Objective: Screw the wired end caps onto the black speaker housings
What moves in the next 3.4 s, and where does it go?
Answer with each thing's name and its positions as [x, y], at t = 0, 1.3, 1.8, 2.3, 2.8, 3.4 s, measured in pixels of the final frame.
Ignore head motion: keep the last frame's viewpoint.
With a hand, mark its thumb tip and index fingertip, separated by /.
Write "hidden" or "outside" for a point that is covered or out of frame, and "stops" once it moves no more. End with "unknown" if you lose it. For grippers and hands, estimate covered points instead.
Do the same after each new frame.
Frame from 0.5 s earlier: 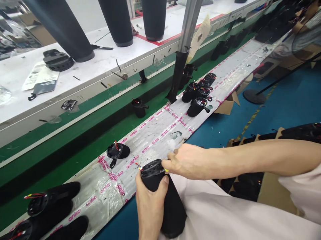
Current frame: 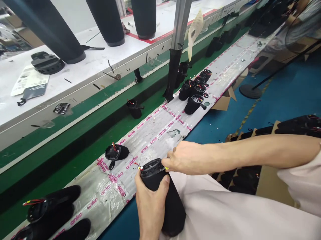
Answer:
black speaker housing with wired end cap: [164, 197] [158, 196] [159, 197] [158, 195] stops
small yellow-handled tool: [167, 169] [160, 170] stops
left hand: [162, 173]/[144, 167] [151, 177]/[139, 164] [153, 178]/[140, 166] [155, 177]/[140, 168] unknown
right hand: [170, 167]/[170, 166] [160, 175]/[164, 166] [161, 170]/[165, 165] [165, 167]/[166, 166] [159, 172]/[165, 166] [161, 169]/[168, 167]

